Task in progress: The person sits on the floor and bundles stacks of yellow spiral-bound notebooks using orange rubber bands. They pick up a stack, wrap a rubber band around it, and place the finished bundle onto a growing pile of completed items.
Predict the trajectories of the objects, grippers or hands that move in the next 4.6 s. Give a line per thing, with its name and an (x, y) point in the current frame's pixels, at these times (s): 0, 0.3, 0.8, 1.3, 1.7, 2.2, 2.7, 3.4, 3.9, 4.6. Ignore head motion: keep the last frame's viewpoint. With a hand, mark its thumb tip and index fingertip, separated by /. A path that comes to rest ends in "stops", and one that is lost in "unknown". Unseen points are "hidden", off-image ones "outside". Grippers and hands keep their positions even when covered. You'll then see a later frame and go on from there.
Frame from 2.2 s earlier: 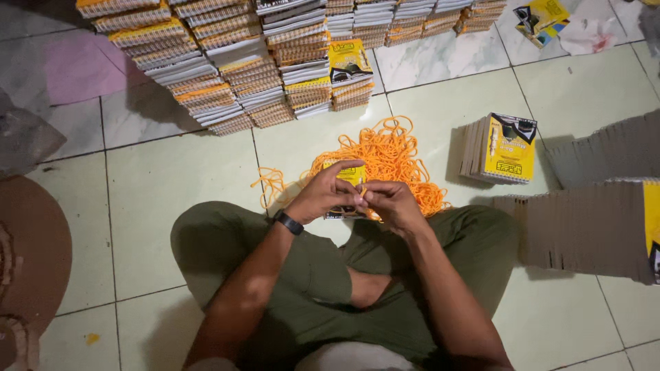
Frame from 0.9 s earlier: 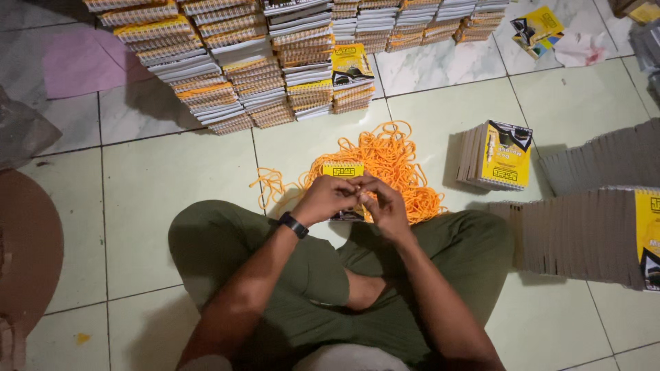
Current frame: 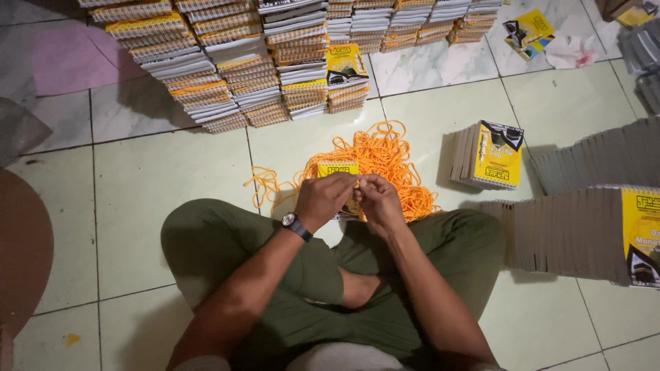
orange cord: (357, 184) (353, 184) (361, 185) (352, 186) (354, 185) (352, 184) (359, 190) (358, 196) stops
left hand: (353, 186)/(357, 182) (349, 186)/(354, 179) (357, 184)/(360, 183) (351, 181)/(351, 177) (350, 184)/(348, 179) (349, 180)/(343, 179) (351, 187)/(344, 188) (350, 184)/(346, 188) (352, 187)/(348, 191) (354, 188)/(354, 194)
right hand: (360, 181)/(360, 178) (351, 187)/(355, 181) (362, 181)/(358, 180) (355, 187)/(356, 184) (356, 181)/(357, 180) (353, 181)/(352, 183) (363, 182)/(364, 182) (361, 189)/(360, 198) (357, 193)/(356, 185) (364, 190)/(359, 190)

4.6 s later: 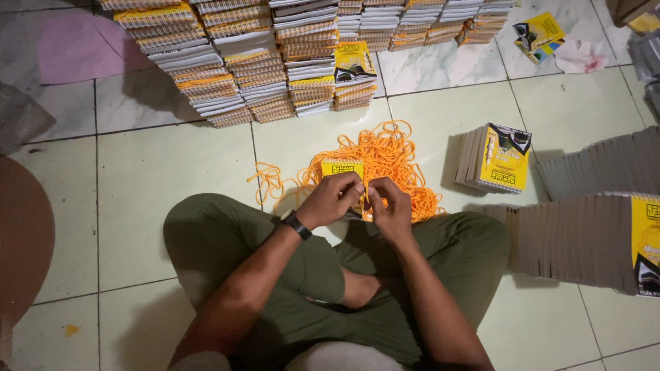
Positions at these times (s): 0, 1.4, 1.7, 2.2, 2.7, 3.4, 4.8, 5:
yellow spiral-bound notebook: (342, 188) (342, 188) (342, 188) (342, 188) (342, 188) (343, 191) (378, 315) (361, 291)
orange cord: (365, 196) (352, 182) (354, 184) (353, 189) (362, 189) (373, 175) (398, 235) (371, 214)
left hand: (360, 186)/(359, 193) (345, 175)/(341, 189) (350, 182)/(347, 193) (346, 180)/(345, 193) (360, 191)/(361, 186) (340, 188)/(325, 167) (393, 290)/(379, 293) (383, 258)/(374, 262)
right hand: (369, 189)/(364, 188) (359, 184)/(364, 163) (356, 185)/(352, 192) (357, 190)/(352, 199) (369, 187)/(365, 196) (399, 172)/(391, 179) (366, 110)/(357, 120) (334, 115)/(325, 129)

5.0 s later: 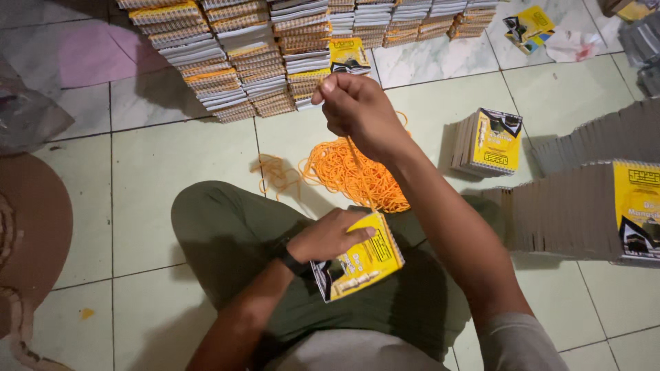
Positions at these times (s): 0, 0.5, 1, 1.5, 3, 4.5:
yellow spiral-bound notebook: (357, 256) (327, 189) (366, 235) (348, 203) (368, 213) (368, 210)
orange cord: (361, 175) (356, 159) (383, 215) (352, 184) (369, 174) (381, 176)
left hand: (376, 224)/(369, 231) (311, 160)/(314, 169) (366, 221)/(360, 219) (360, 218)/(349, 212) (368, 177)/(369, 172) (370, 170)/(372, 169)
right hand: (323, 84)/(317, 98) (438, 164)/(422, 168) (362, 194)/(361, 196) (357, 196)/(352, 193) (389, 179)/(382, 179) (372, 188)/(388, 174)

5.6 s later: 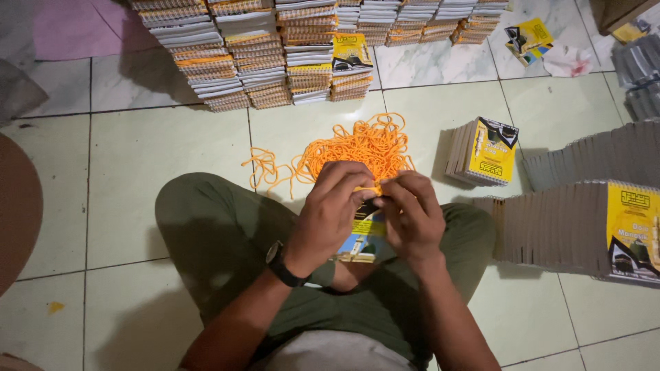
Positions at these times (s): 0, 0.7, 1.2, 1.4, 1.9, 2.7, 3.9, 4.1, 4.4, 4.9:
yellow spiral-bound notebook: (363, 225) (361, 225) (356, 216) (357, 214) (357, 193) (367, 172) (349, 51) stops
orange cord: (371, 190) (388, 193) (372, 178) (371, 177) (354, 155) (385, 140) hidden hidden hidden hidden
left hand: (371, 190)/(372, 188) (372, 180)/(383, 171) (368, 174)/(370, 161) (371, 175)/(373, 162) (344, 154)/(316, 119) (367, 157)/(372, 156) (356, 169)/(357, 152) (355, 172)/(356, 155) (353, 167)/(354, 156) (357, 175)/(362, 166)
right hand: (375, 196)/(383, 186) (380, 198)/(392, 188) (388, 181)/(386, 174) (389, 182)/(386, 181) (370, 197)/(377, 176) (361, 197)/(356, 184) (350, 73)/(367, 60) (346, 75)/(364, 59) (353, 86)/(384, 60) (465, 172)/(489, 146)

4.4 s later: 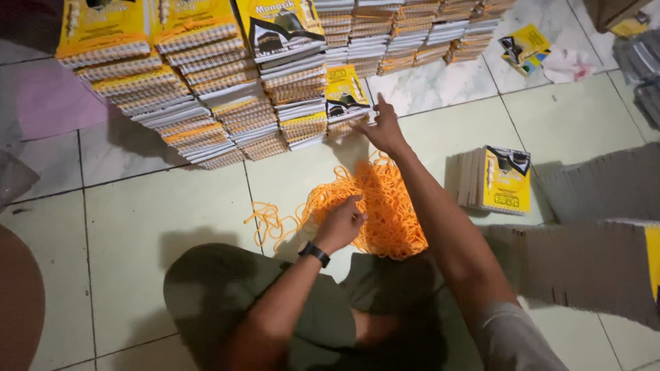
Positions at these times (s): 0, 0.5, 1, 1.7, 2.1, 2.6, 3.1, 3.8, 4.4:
yellow spiral-bound notebook: (507, 179) (513, 172) (424, 194) (343, 197) (370, 238) (345, 209) (341, 204) (372, 230) (371, 230)
orange cord: hidden hidden hidden hidden hidden (428, 202) (437, 190) (431, 202) (429, 204)
left hand: (363, 216)/(362, 201) (368, 222)/(371, 212) (401, 246)/(405, 203) (325, 190)/(325, 186) (370, 222)/(367, 215) (334, 195)/(338, 190) (326, 191)/(334, 184) (374, 223)/(369, 208) (374, 222)/(369, 208)
right hand: (352, 129)/(381, 97) (481, 204)/(504, 176) (440, 190)/(434, 197) (387, 210)/(382, 204) (380, 230)/(378, 215) (443, 194)/(433, 186) (469, 193)/(463, 186) (432, 200)/(436, 199) (432, 203)/(434, 203)

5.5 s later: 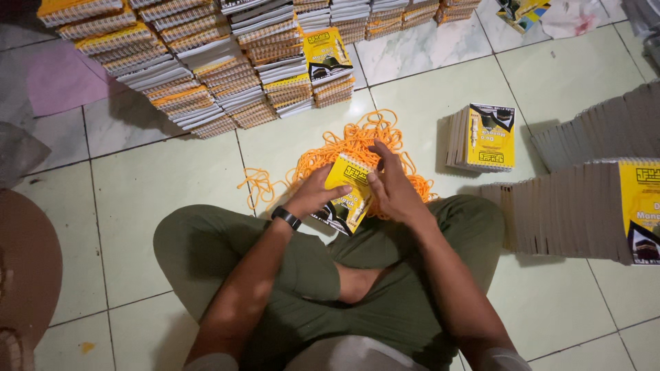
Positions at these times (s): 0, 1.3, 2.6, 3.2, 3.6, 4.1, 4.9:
yellow spiral-bound notebook: (345, 194) (343, 189) (332, 201) (333, 188) stops
orange cord: (372, 173) (383, 172) (320, 161) (381, 157) (403, 156) (343, 178) (343, 175)
left hand: (354, 189)/(350, 178) (349, 185)/(345, 173) (303, 146)/(311, 150) (257, 140)/(265, 136) (293, 146)/(296, 137) (345, 171)/(348, 168) (333, 162)/(340, 159)
right hand: (370, 173)/(375, 140) (383, 172)/(381, 168) (357, 181)/(355, 161) (432, 141)/(430, 139) (431, 144)/(437, 123) (346, 179)/(345, 148) (346, 183)/(351, 158)

